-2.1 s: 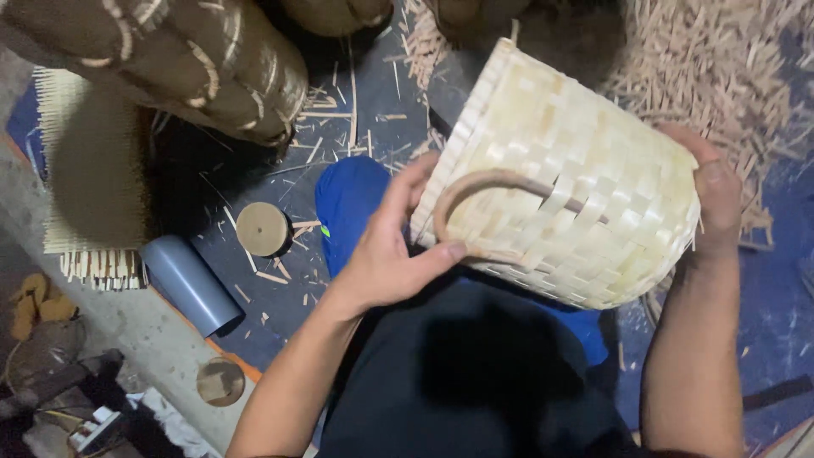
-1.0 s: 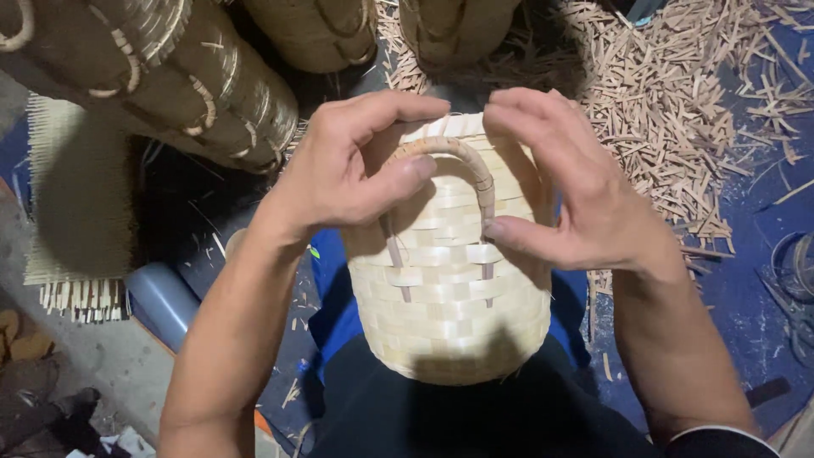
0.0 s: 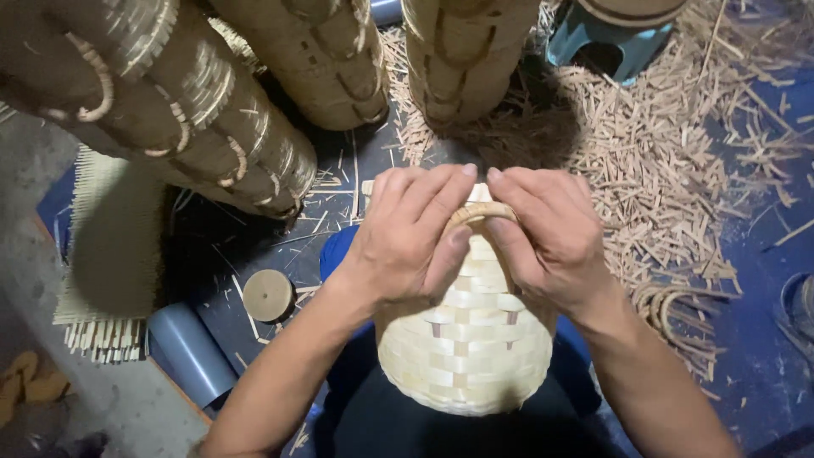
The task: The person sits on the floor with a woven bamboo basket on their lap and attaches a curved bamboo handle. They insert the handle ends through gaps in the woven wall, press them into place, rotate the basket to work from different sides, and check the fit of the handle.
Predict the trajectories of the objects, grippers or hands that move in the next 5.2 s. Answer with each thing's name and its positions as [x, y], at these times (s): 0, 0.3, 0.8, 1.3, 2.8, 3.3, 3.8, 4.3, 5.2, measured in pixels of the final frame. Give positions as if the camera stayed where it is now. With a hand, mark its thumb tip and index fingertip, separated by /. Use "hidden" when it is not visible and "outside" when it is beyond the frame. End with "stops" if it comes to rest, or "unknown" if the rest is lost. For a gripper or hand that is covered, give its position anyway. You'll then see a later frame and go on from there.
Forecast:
woven bamboo basket: [464, 303] [465, 298] [466, 298] [469, 297] [564, 278] [564, 266] [561, 269] [567, 269] [506, 245]
curved bamboo handle: [481, 210] [482, 207] [480, 204] [478, 198] [459, 265] [445, 252] [440, 258] [447, 257] [434, 173]
left hand: [466, 233]/[469, 167] [464, 226]/[469, 175] [464, 222]/[470, 175] [462, 216]/[468, 174] [499, 274]/[456, 208] [471, 309]/[447, 224] [482, 319]/[441, 229] [483, 321]/[446, 223] [434, 258]/[413, 160]
right hand: [490, 217]/[493, 179] [492, 215]/[493, 183] [486, 209]/[488, 181] [481, 206]/[484, 178] [606, 238]/[580, 207] [610, 209]/[588, 196] [605, 220]/[582, 201] [612, 217]/[583, 203] [603, 230]/[575, 204]

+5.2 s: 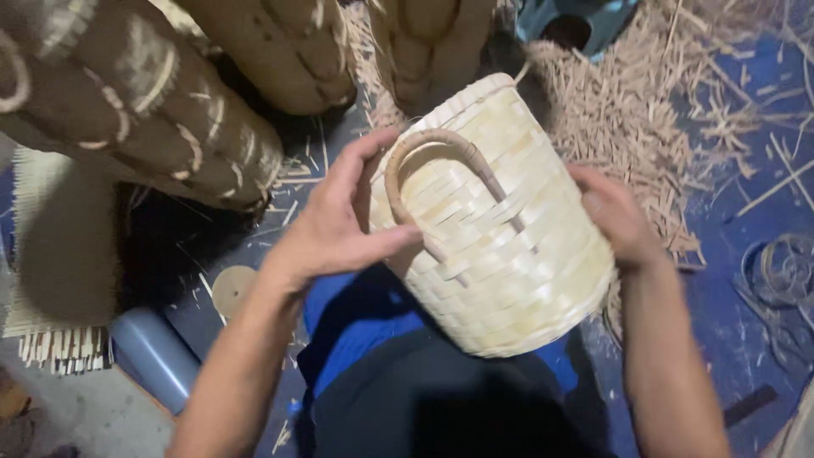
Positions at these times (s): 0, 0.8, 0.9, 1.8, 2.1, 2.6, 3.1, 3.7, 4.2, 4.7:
woven bamboo basket: [490, 219] [461, 256] [464, 260] [471, 269] [471, 271] [466, 263] [471, 239] [502, 188] [504, 189] [505, 203]
curved bamboo handle: [410, 145] [454, 157] [460, 160] [489, 188] [489, 187] [470, 169] [424, 151] [402, 143] [406, 143] [431, 128]
left hand: [414, 236]/[387, 132] [405, 243]/[401, 139] [410, 243]/[408, 140] [449, 251]/[453, 164] [453, 251]/[456, 165] [446, 222]/[442, 148] [402, 171]/[403, 139] [409, 192]/[390, 143] [455, 231]/[385, 137] [443, 230]/[400, 124]
right hand: [588, 198]/[559, 173] [556, 273]/[534, 240] [558, 274]/[534, 244] [501, 190]/[497, 178] [507, 182]/[530, 185] [500, 193]/[491, 150] [557, 180]/[556, 134] [593, 204]/[554, 192] [584, 207]/[550, 195] [572, 242]/[540, 226]

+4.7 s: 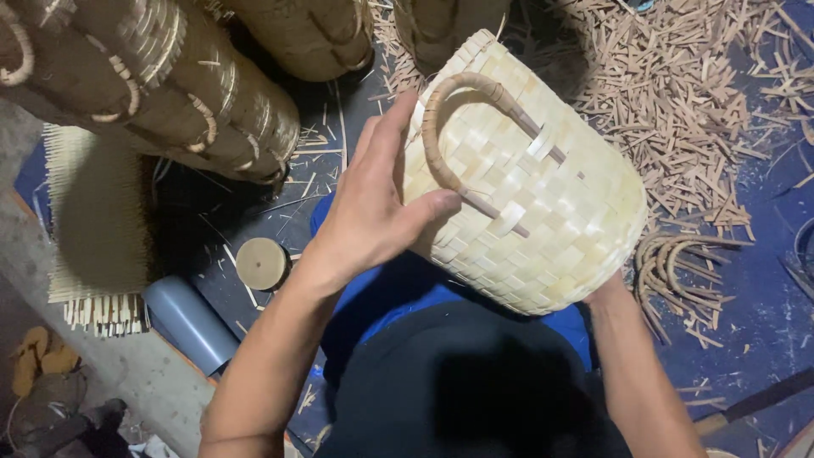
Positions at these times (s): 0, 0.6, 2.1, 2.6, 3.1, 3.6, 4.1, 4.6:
woven bamboo basket: [521, 178] [534, 178] [400, 156] [406, 166] [387, 156] [449, 165] [463, 197] [467, 218]
curved bamboo handle: [440, 94] [445, 114] hidden hidden hidden hidden hidden hidden
curved bamboo handle: hidden hidden hidden [576, 262] [611, 283] [627, 194] [622, 149] [623, 166]
left hand: [452, 204]/[407, 90] [463, 214]/[416, 102] [321, 100]/[320, 88] [352, 98]/[350, 67] [274, 96]/[290, 71] [334, 105]/[367, 89] [356, 132]/[369, 106] [373, 131]/[375, 136]
right hand: [593, 221]/[560, 204] [614, 218]/[576, 191] [575, 262]/[577, 232] [578, 286]/[590, 273] [630, 290]/[635, 292] [620, 215]/[640, 171] [523, 249]/[597, 158] [508, 258]/[596, 179]

